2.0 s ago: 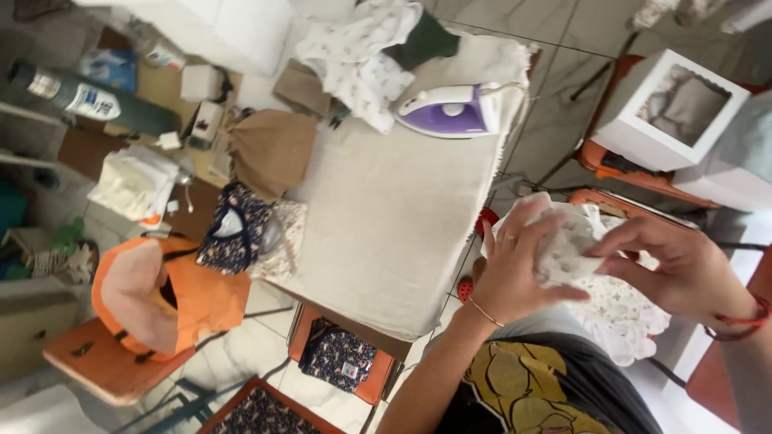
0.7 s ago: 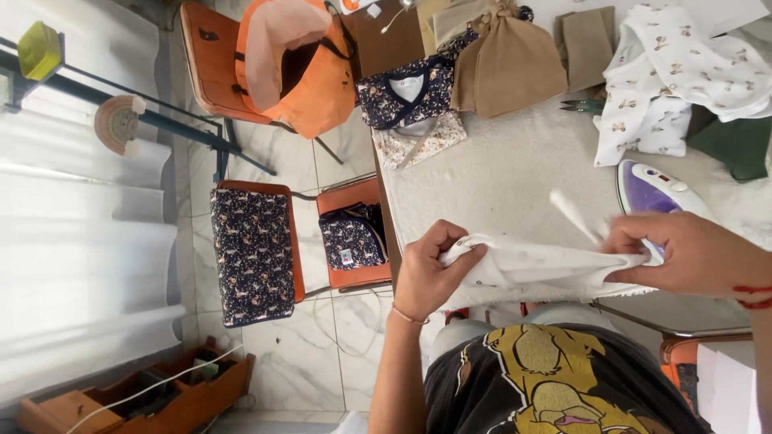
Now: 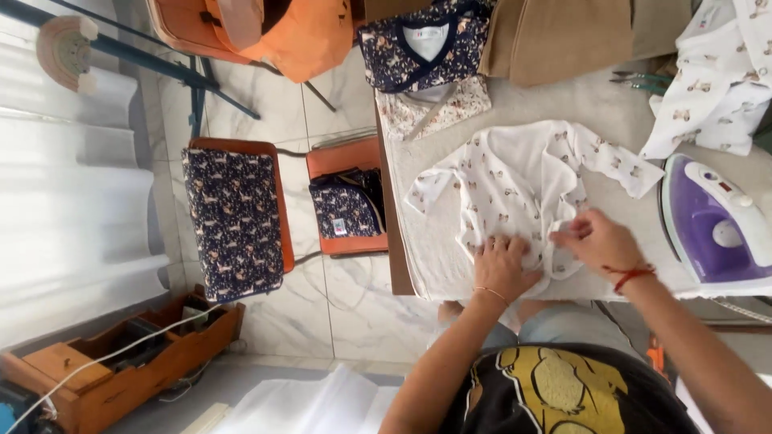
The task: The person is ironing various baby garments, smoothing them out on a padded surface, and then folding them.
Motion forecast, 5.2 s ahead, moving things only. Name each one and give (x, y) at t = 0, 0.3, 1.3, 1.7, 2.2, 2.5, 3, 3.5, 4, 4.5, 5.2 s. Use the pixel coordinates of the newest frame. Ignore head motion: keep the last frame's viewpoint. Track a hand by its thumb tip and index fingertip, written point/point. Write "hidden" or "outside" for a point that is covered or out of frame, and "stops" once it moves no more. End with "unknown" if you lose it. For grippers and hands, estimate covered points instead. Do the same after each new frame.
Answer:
white printed baby bodysuit: (525, 193) (528, 198) (521, 203) (537, 206) (559, 174) (513, 191) (495, 194) (505, 183) (504, 185) (479, 182) (523, 177)
purple and white iron: (714, 223) (714, 223) (714, 223) (726, 270) (536, 240) (550, 184) (531, 185) (477, 225) (488, 241) (519, 181) (490, 180)
left hand: (532, 266)/(524, 250) (479, 253)/(476, 243) (562, 290)/(564, 273) (555, 162)/(568, 132) (575, 130)/(596, 131) (521, 142)/(521, 123) (466, 147)/(450, 147) (455, 139)/(447, 142) (457, 138)/(448, 141) stops
right hand: (550, 230)/(570, 224) (607, 218)/(626, 212) unknown

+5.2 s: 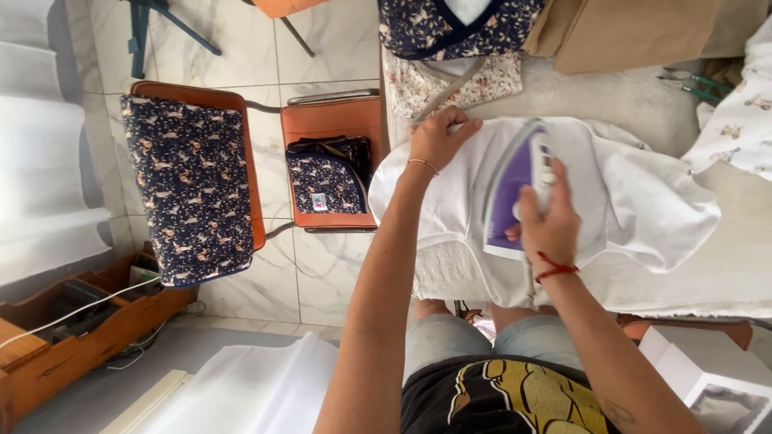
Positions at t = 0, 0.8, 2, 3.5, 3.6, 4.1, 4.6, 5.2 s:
white printed baby bodysuit: (567, 199) (530, 236) (548, 243) (652, 312) (652, 312) (652, 312) (652, 312) (633, 274)
purple and white iron: (522, 193) (548, 182) (555, 264) (614, 257) (608, 244) (524, 221) (525, 224) (620, 260)
left hand: (481, 124)/(468, 128) (478, 126)/(464, 138) (542, 311)/(540, 313) (433, 268)/(425, 278) (432, 268)/(423, 279) (433, 272)/(423, 280) (433, 272)/(424, 281) (380, 227)/(377, 212)
right hand: (527, 189)/(554, 161) (550, 184)/(550, 144) (557, 258)/(533, 223) (602, 223)/(636, 210) (598, 214)/(634, 199) (501, 202)/(533, 172) (499, 202)/(524, 169) (569, 234)/(592, 205)

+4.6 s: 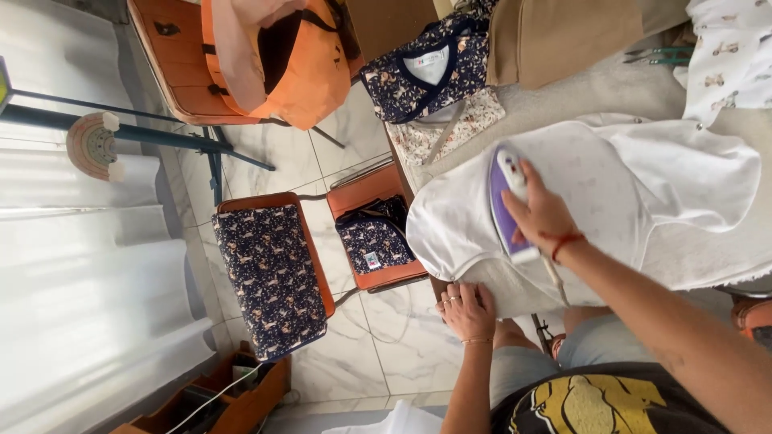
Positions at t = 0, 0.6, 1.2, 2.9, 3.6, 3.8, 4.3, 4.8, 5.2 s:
white printed baby bodysuit: (579, 199) (598, 206) (721, 190) (707, 163) (551, 156) (534, 174) (520, 177) (531, 174) (536, 168)
purple and white iron: (515, 203) (588, 208) (603, 196) hidden (574, 199) (566, 230) (550, 226) (520, 213) (551, 208)
left hand: (479, 285)/(474, 295) (422, 257)/(416, 246) (429, 229)/(425, 243) (540, 261)/(544, 255) (479, 159)/(467, 169) (478, 160)/(464, 169) (468, 163)/(459, 173) stops
right hand: (501, 198)/(518, 166) (575, 205)/(591, 176) (594, 195)/(594, 158) unknown

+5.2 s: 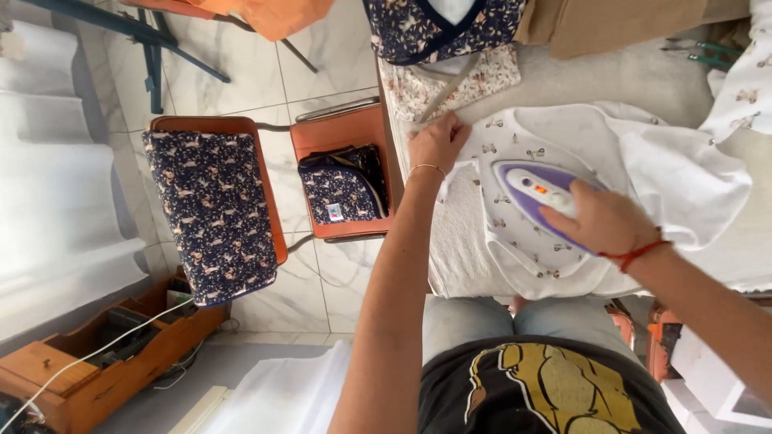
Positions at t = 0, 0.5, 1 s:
white printed baby bodysuit: (567, 163) (576, 185) (589, 169)
purple and white iron: (549, 199) (543, 239) (586, 210)
right hand: (536, 207)/(577, 203) (535, 261)/(571, 256) (561, 213)/(596, 219)

